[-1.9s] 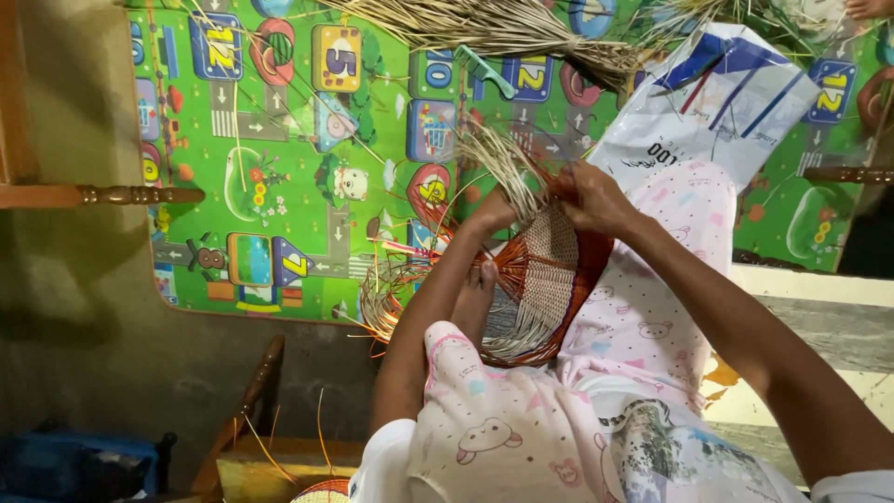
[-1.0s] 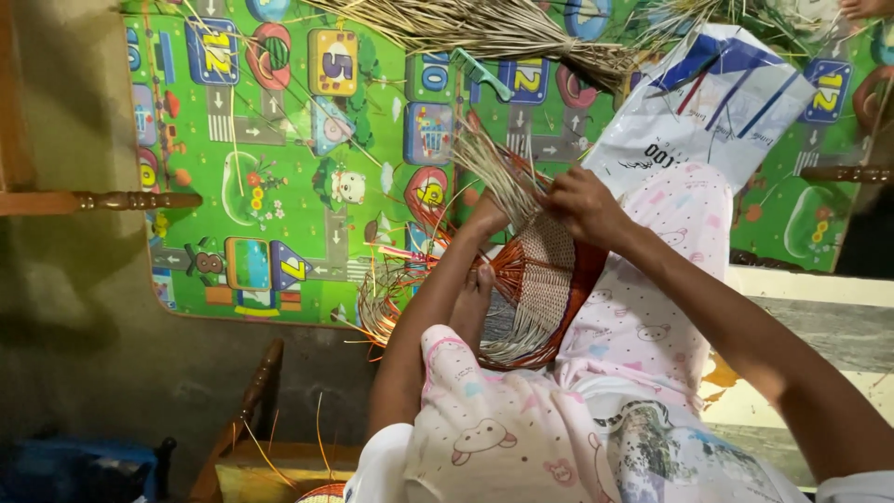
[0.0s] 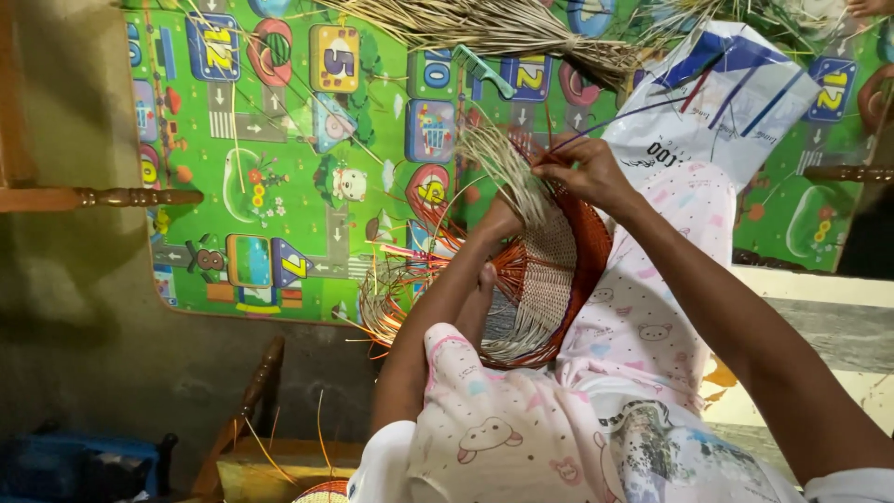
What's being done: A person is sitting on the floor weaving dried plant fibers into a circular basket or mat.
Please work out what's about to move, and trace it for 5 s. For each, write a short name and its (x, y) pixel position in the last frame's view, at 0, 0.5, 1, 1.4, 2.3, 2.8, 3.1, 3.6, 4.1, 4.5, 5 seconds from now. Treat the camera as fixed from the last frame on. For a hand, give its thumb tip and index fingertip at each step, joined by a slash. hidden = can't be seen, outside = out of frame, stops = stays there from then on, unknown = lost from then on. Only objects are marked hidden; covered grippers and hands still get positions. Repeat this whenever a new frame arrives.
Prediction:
left hand: (550, 210)/(544, 203) (559, 213)/(551, 201) (563, 209)/(552, 202) (560, 205)/(547, 201) (564, 192)/(547, 197) (550, 193)/(541, 194) (538, 192)/(534, 193) (481, 156)/(483, 154) (379, 70)/(349, 66) (564, 178)/(559, 179) (547, 184)/(549, 176)
right hand: (532, 174)/(539, 172) (554, 190)/(553, 183) (546, 181)/(547, 178) (553, 207)/(553, 204) (541, 177)/(542, 165) (543, 173)/(539, 152) (554, 164)/(554, 171) (586, 194)/(580, 195) (789, 440)/(724, 420) (618, 224)/(609, 229) (647, 119)/(646, 109)

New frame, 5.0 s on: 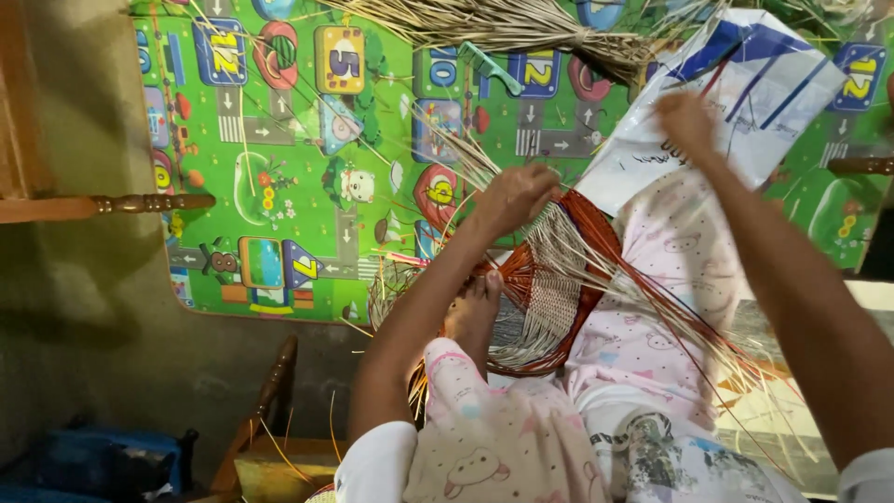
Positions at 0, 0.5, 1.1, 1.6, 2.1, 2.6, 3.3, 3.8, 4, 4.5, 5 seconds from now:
left hand: (554, 190)/(557, 182) (562, 189)/(568, 185) (564, 186)/(549, 182) (571, 181)/(539, 183) (563, 180)/(554, 184) (561, 180)/(552, 181) (565, 218)/(564, 216) (514, 263)/(520, 280) (509, 265)/(517, 280) (450, 225)/(452, 244) (518, 257)/(511, 258)
right hand: (660, 118)/(659, 108) (567, 166)/(568, 170) (555, 174)/(569, 196) (594, 109)/(586, 116) (573, 116)/(571, 114) (572, 120)/(568, 124) (581, 90)/(570, 85) (563, 176)/(566, 175) (565, 181)/(568, 180) (512, 230)/(507, 227) (524, 228)/(525, 223)

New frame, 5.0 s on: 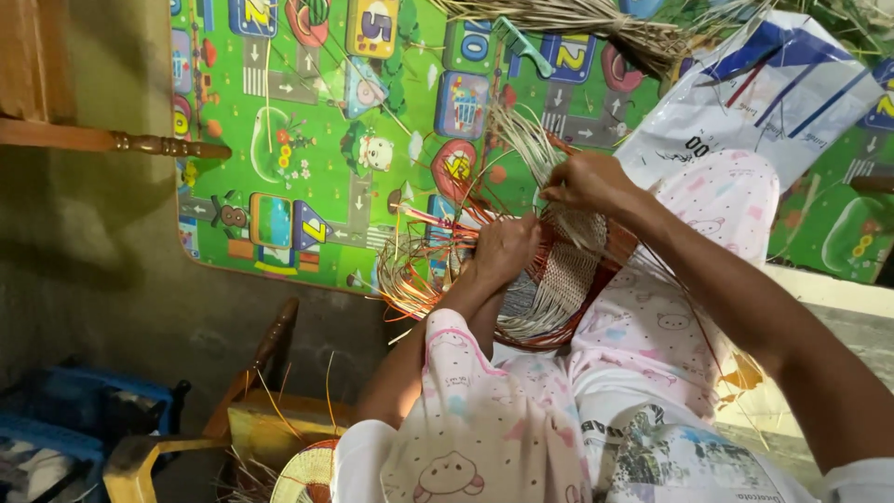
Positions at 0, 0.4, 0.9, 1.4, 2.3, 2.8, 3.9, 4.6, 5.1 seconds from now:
left hand: (539, 227)/(531, 229) (524, 254)/(523, 253) (446, 294)/(444, 292) (428, 321)/(428, 309) (528, 186)/(516, 180) (367, 75)/(377, 85) (550, 220)/(538, 212) (536, 226)/(536, 208) (537, 187)/(546, 189)
right hand: (546, 201)/(547, 197) (525, 190)/(519, 180) (532, 246)/(521, 236) (531, 250)/(520, 234) (583, 236)/(560, 209) (618, 185)/(609, 146) (549, 192)/(564, 189) (560, 201)/(575, 205) (566, 204)/(574, 203)

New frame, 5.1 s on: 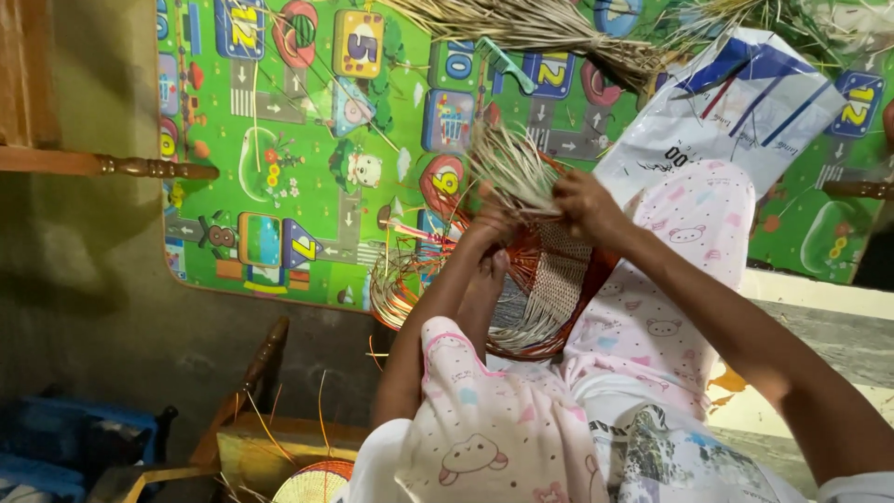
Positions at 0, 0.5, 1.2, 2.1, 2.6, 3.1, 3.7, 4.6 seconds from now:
left hand: (523, 202)/(531, 203) (523, 215)/(537, 230) (541, 220)/(533, 219) (554, 215)/(548, 212) (556, 215)/(549, 210) (555, 210)/(549, 209) (562, 210)/(550, 204) (563, 198)/(553, 193)
right hand: (551, 218)/(558, 216) (555, 212)/(564, 211) (540, 199)/(546, 191) (548, 188)/(566, 189) (561, 202)/(570, 199) (557, 196)/(565, 196) (558, 194)/(568, 195) (563, 194)/(572, 186)

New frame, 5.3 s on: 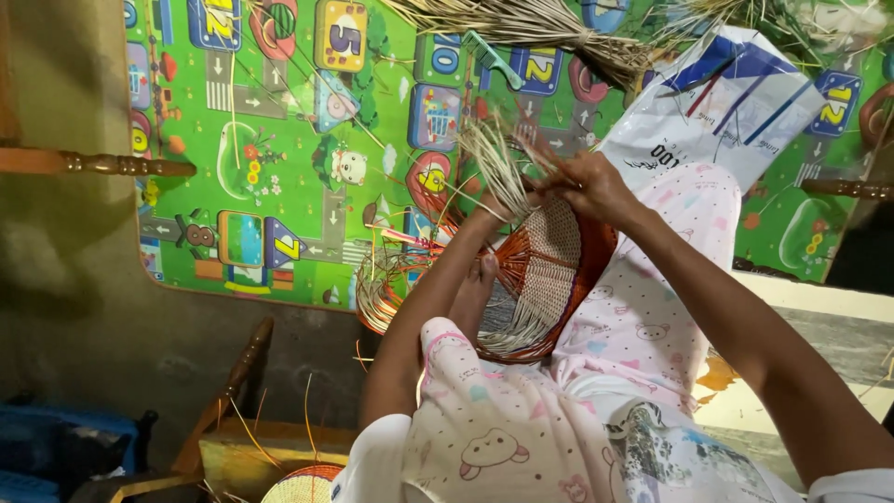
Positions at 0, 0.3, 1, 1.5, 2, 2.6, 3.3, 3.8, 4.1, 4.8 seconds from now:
left hand: (556, 200)/(545, 190) (559, 201)/(549, 191) (561, 203)/(551, 192) (563, 203)/(551, 191) (541, 154)/(533, 145) (544, 153)/(531, 145) (538, 153)/(523, 151) (539, 151)/(522, 153) (536, 143)/(522, 148) (543, 143)/(531, 152)
right hand: (554, 198)/(549, 181) (545, 181)/(540, 160) (550, 178)/(553, 172) (547, 176)/(553, 175) (551, 171)/(552, 170) (542, 184)/(547, 192) (544, 157)/(539, 139) (566, 175)/(568, 172) (568, 186)/(570, 184) (575, 177)/(574, 176)

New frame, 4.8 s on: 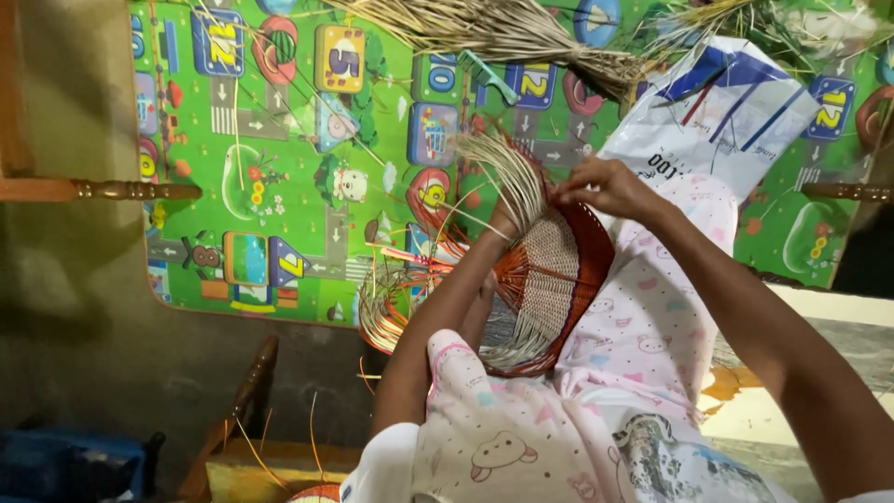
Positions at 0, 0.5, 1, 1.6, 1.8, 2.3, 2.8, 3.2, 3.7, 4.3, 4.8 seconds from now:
left hand: (531, 164)/(520, 174) (530, 171)/(521, 185) (519, 171)/(512, 187) (373, 101)/(350, 105) (437, 130)/(434, 122) (539, 189)/(537, 200) (556, 205)/(556, 191) (553, 210)/(550, 199) (549, 193)/(543, 194) (556, 183)/(540, 196) (556, 185)/(539, 191)
right hand: (563, 198)/(562, 197) (559, 199)/(560, 198) (518, 229)/(523, 200) (794, 327)/(793, 327) (778, 316)/(836, 301) (550, 190)/(555, 208) (677, 101)/(678, 116) (548, 188)/(550, 199) (552, 185)/(553, 193) (558, 128)/(546, 128) (558, 123)/(557, 129)

